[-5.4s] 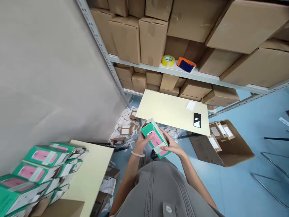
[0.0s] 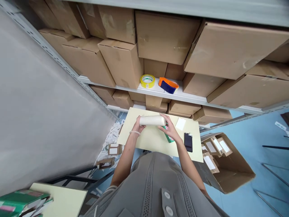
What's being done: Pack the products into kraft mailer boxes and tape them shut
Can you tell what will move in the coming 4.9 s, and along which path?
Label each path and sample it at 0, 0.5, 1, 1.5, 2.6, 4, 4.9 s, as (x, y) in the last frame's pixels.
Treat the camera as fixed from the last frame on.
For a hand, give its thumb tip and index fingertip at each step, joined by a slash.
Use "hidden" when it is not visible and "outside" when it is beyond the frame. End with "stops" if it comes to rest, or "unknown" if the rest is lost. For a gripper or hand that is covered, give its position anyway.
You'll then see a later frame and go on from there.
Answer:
white thermos bottle: (153, 121) (160, 99) (154, 96) (161, 101) (165, 100) (165, 109) (175, 130)
left hand: (138, 115)/(142, 116) (155, 101)/(158, 99) (159, 106)/(149, 96) (162, 112)/(160, 103) (170, 113)/(164, 103) (159, 105)/(171, 108) (175, 142)/(175, 127)
right hand: (160, 128)/(162, 117) (167, 103)/(157, 106) (160, 109)/(160, 103) (163, 110)/(157, 114) (174, 111)/(161, 112) (171, 120)/(166, 123) (187, 125)/(184, 117)

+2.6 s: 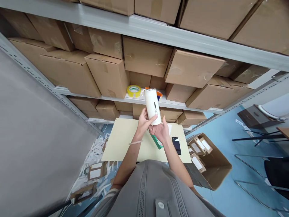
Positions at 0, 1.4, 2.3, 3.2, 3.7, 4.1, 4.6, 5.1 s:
green and pink product box: (158, 142) (158, 142) (158, 142) (162, 130) (156, 135) (155, 123) (145, 133) (146, 132)
white thermos bottle: (153, 107) (154, 114) (164, 133) (177, 147) (185, 143) (174, 128) (156, 130) (153, 132)
left hand: (158, 117)/(151, 109) (148, 110)/(159, 113) (165, 144)/(163, 131) (161, 136)/(159, 132) (157, 133)/(158, 131) (156, 134)/(160, 135) (147, 143)/(152, 143) (149, 142)/(153, 144)
right hand: (162, 116)/(150, 117) (159, 122)/(155, 126) (174, 127)/(170, 120) (181, 143)/(185, 144) (191, 140)/(196, 141) (181, 128)/(184, 125) (159, 127)/(163, 124) (151, 132)/(154, 128)

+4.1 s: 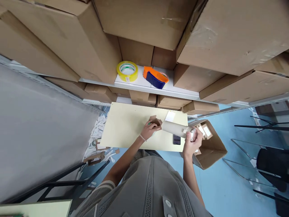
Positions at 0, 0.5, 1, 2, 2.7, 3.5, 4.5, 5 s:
green and pink product box: (154, 125) (144, 132) (148, 131) (147, 129) (149, 129) (147, 128) (149, 127) (152, 127)
white thermos bottle: (178, 130) (155, 129) (152, 129) (149, 129) hidden hidden hidden hidden
left hand: (156, 128)/(160, 128) (145, 136)/(150, 135) (147, 136)/(152, 137) (149, 132)/(147, 121) (151, 134)/(149, 125) (148, 133)/(147, 125) (149, 133)/(146, 125) (149, 129)/(147, 122)
right hand: (188, 132)/(193, 128) (159, 127)/(165, 122) (149, 130)/(154, 123) (161, 132)/(159, 133) (154, 130)/(155, 121) (146, 131)/(149, 121) (146, 130)/(149, 123) (155, 127)/(154, 125)

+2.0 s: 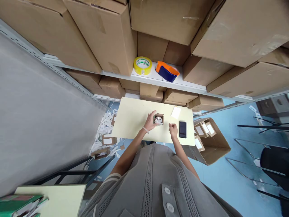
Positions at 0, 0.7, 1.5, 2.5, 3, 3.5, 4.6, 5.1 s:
green and pink product box: (158, 120) (158, 120) (156, 120) (157, 120) (159, 120) (149, 113) (140, 110) (140, 110)
left hand: (159, 123)/(157, 113) (160, 125)/(159, 117) (157, 124)/(156, 117) (158, 124)/(156, 117) (158, 120)/(156, 115) (146, 111)/(146, 109) (136, 145)/(137, 146) outside
right hand: (170, 123)/(168, 125) (164, 119)/(165, 112) (156, 122)/(158, 113) (156, 121)/(158, 115) (164, 118)/(162, 118) (153, 110)/(151, 111) (153, 133)/(149, 130) (121, 188)/(116, 178)

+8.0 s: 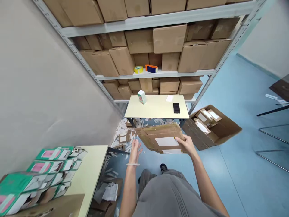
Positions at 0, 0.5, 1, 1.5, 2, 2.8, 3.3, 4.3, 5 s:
kraft mailer box with white labels: (162, 139) (158, 110) (157, 98) (155, 96) stops
left hand: (137, 140)/(136, 138) (140, 106)/(142, 108) (146, 94)/(148, 96) (148, 93)/(150, 93) (145, 96)/(144, 95) (147, 98)/(148, 99) (148, 97)/(148, 99) (148, 97)/(148, 96) (148, 98)/(147, 94)
right hand: (176, 138)/(178, 140) (169, 109)/(170, 113) (164, 102)/(167, 103) (161, 101)/(165, 96) (163, 101)/(165, 96) (163, 97)/(162, 100) (163, 97)/(165, 98) (163, 96)/(165, 91) (162, 95)/(163, 94)

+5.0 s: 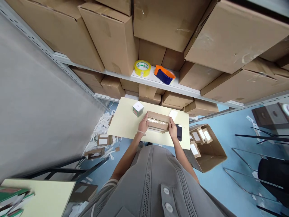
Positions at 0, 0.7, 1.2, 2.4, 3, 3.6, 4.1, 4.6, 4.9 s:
orange and blue tape dispenser: (164, 75) (164, 75) (165, 76) (172, 116) (171, 116) (163, 116) (159, 117) stops
left hand: (148, 120)/(148, 113) (154, 123)/(154, 115) (153, 124)/(155, 116) (154, 123)/(155, 116) (163, 114)/(164, 116) (150, 113)/(150, 115) (146, 115)/(145, 119) (146, 118)/(144, 120) (149, 126)/(148, 112)
right hand: (170, 122)/(170, 117) (168, 121)/(169, 115) (170, 82)/(170, 78) (180, 111)/(180, 118) (178, 111)/(180, 118) (169, 110)/(173, 117) (164, 111)/(169, 118) stops

